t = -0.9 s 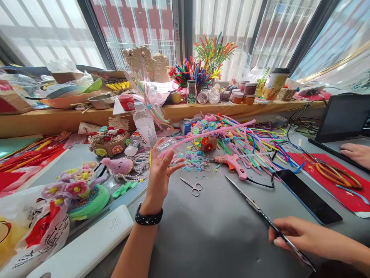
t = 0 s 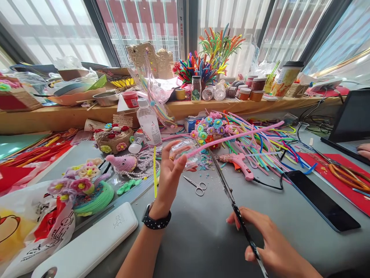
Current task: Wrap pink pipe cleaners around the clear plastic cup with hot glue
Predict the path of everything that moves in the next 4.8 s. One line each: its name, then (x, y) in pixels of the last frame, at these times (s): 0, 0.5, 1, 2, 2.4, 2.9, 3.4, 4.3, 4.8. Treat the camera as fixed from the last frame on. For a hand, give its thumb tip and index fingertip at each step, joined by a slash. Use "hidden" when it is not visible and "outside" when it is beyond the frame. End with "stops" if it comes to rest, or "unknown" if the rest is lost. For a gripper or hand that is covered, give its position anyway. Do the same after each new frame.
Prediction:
clear plastic cup: (184, 152) (187, 154) (191, 155) (183, 153) (181, 154) (182, 154) stops
long pink pipe cleaner: (234, 137) (236, 148) (241, 148) (229, 146) (222, 144) (219, 141) (216, 142) (214, 142) hidden
large black-handled scissors: (238, 212) (229, 209) (227, 203) (211, 187) (207, 185) (209, 184) (207, 183) (208, 180) (225, 188)
left hand: (187, 154)/(180, 143) (192, 158)/(185, 143) (196, 158)/(189, 144) (187, 151)/(180, 146) (185, 150)/(179, 146) (186, 151)/(179, 146) (186, 152)/(179, 145) (188, 153)/(180, 145) (178, 151)/(175, 144)
right hand: (236, 254)/(232, 228) (225, 254)/(229, 227) (222, 238)/(227, 220) (203, 208)/(217, 206) (201, 203)/(215, 204) (202, 203)/(215, 200) (200, 204)/(214, 203) (203, 196)/(215, 201) (221, 199)/(234, 208)

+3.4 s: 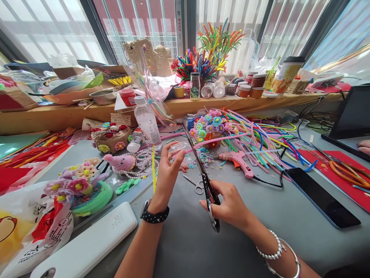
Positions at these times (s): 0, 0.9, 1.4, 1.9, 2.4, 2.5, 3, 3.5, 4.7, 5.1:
clear plastic cup: (180, 152) (182, 152) (182, 150) (189, 158) (193, 161) (194, 161) (195, 161) (196, 161) (205, 157) (207, 156)
large black-handled scissors: (206, 181) (207, 179) (225, 186) (229, 196) stops
short pink pipe cleaner piece: hidden hidden (182, 153) (198, 163) (198, 166) (198, 167) (199, 169) (207, 169) (209, 164) (211, 163)
left hand: (185, 150)/(177, 144) (186, 151)/(178, 143) (176, 149)/(174, 143) (199, 162)/(179, 142) (198, 170)/(199, 150) (199, 171)/(199, 150) (203, 168)/(196, 146) (208, 169)/(192, 148) (206, 165)/(200, 148) (205, 165)/(202, 146)
right hand: (199, 203)/(214, 202) (202, 194)/(214, 200) (221, 197)/(234, 207) (234, 207)/(241, 210) (244, 220)/(246, 216) (235, 211)/(232, 199) (198, 172)/(197, 169) (207, 168)/(206, 170) (215, 156)/(215, 165) (217, 154)/(216, 165)

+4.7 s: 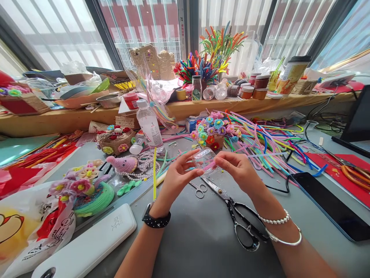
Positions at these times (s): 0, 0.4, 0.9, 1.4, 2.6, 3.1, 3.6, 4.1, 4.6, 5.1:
clear plastic cup: (205, 160) (206, 159) (207, 164) (185, 156) (183, 153) (180, 152) (184, 153) (195, 158) (192, 160) (190, 160)
long pink pipe cleaner: hidden hidden hidden hidden (225, 142) (259, 130) (266, 170) (194, 193) (196, 196) (188, 197)
short pink pipe cleaner piece: (208, 167) (210, 166) (209, 171) (191, 154) (184, 150) (182, 150) (182, 151) (195, 157) (193, 156) (191, 158)
left hand: (205, 168)/(200, 150) (204, 168)/(201, 148) (204, 172)/(204, 156) (192, 157)/(184, 145) (186, 153)/(181, 145) (186, 153)/(176, 144) (185, 157)/(182, 147) (198, 164)/(189, 141) (194, 159)/(186, 142) (199, 162)/(184, 145)
right hand: (214, 159)/(214, 169) (216, 157)/(216, 168) (215, 162)/(216, 174) (215, 154)/(215, 157) (215, 153)/(212, 152) (253, 127)/(248, 126) (281, 109)/(284, 99) (196, 146)/(200, 146) (192, 147)/(197, 151) (192, 147)/(195, 150)

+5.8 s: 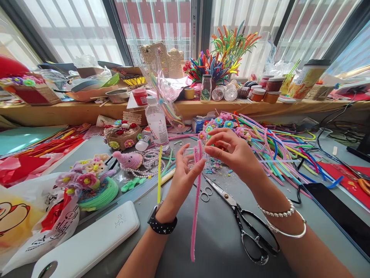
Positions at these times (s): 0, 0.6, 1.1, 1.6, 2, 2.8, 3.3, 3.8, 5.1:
clear plastic cup: (195, 159) (197, 160) (200, 163) (199, 162) (202, 164) (201, 163) (200, 162) (197, 161) (198, 166)
long pink pipe cleaner: (197, 201) (196, 207) (198, 209) (196, 210) (197, 209) (204, 205) (202, 202) (203, 200) (200, 205)
short pink pipe cleaner piece: (196, 155) (199, 156) (204, 160) (202, 158) (205, 161) (204, 159) (204, 159) (201, 157) (207, 165)
left hand: (203, 158)/(190, 144) (207, 161)/(190, 146) (211, 163)/(195, 147) (209, 162)/(194, 149) (212, 165)/(197, 148) (212, 164)/(196, 145) (209, 163)/(194, 146) (207, 161)/(191, 145) (210, 170)/(192, 143)
right hand: (204, 149)/(205, 148) (215, 134)/(210, 133) (205, 151)/(207, 154) (216, 139)/(218, 147) (208, 147)/(209, 152) (204, 144)/(208, 154) (205, 144)/(208, 154) (213, 149)/(208, 146) (210, 164)/(206, 161)

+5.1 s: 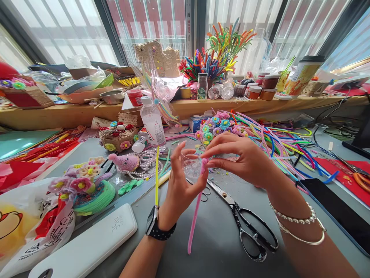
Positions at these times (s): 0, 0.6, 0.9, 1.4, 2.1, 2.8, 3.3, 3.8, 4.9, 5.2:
clear plastic cup: (194, 167) (195, 168) (197, 169) (199, 170) (209, 172) (208, 171) (210, 170) (210, 172) (201, 165) (200, 166)
long pink pipe cleaner: (197, 206) (198, 207) (198, 209) (198, 210) (202, 215) (204, 206) (203, 205) (203, 205) (209, 211) (211, 209)
short pink pipe cleaner piece: (203, 165) (205, 167) (209, 171) (207, 171) (212, 175) (211, 172) (214, 172) (214, 174) (205, 162) (206, 163)
left hand: (206, 170)/(187, 143) (207, 172)/(188, 144) (210, 177)/(193, 146) (212, 176)/(196, 145) (219, 190)/(210, 153) (223, 187)/(206, 153) (222, 187)/(207, 153) (221, 188)/(207, 154) (210, 175)/(195, 149) (212, 177)/(196, 150)
right hand: (205, 165)/(201, 162) (210, 165)/(206, 163) (214, 165)/(213, 169) (214, 164)/(213, 165) (211, 161)/(216, 170) (211, 158)/(217, 167) (214, 157)/(219, 165) (211, 161)/(219, 170) (209, 161)/(211, 161) (209, 162)/(210, 162)

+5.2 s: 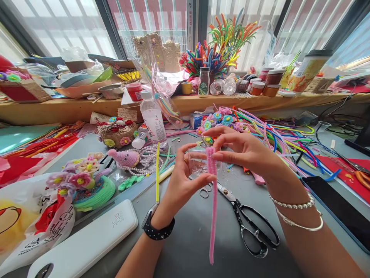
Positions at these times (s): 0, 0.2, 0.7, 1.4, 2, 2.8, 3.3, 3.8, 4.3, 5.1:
clear plastic cup: (203, 162) (204, 162) (193, 157) (202, 149) (204, 153) (204, 153) (199, 148) (200, 151) (195, 147) (205, 154)
long pink pipe cleaner: (214, 206) (215, 203) (212, 194) (210, 157) (214, 159) (217, 154) (216, 151) (244, 145) (219, 143) (221, 127)
short pink pipe cleaner piece: (209, 160) (209, 160) (198, 154) (200, 156) (203, 161) (203, 155) (197, 152) (200, 155) (196, 150) (207, 156)
left hand: (216, 174)/(198, 146) (215, 173)/(198, 146) (207, 159)/(191, 144) (190, 152)/(188, 144) (196, 156)/(199, 162) (197, 154)/(194, 152) (193, 152)/(190, 150) (194, 153)/(192, 156) (189, 150)/(187, 154) (197, 153)/(195, 158)
right hand: (213, 158)/(214, 158) (212, 161)/(213, 159) (206, 160)/(204, 140) (205, 164)/(197, 136) (211, 167)/(197, 141) (217, 158)/(203, 140) (215, 150)/(197, 148) (215, 149)/(201, 152) (213, 148)/(204, 147) (220, 126)/(217, 127)

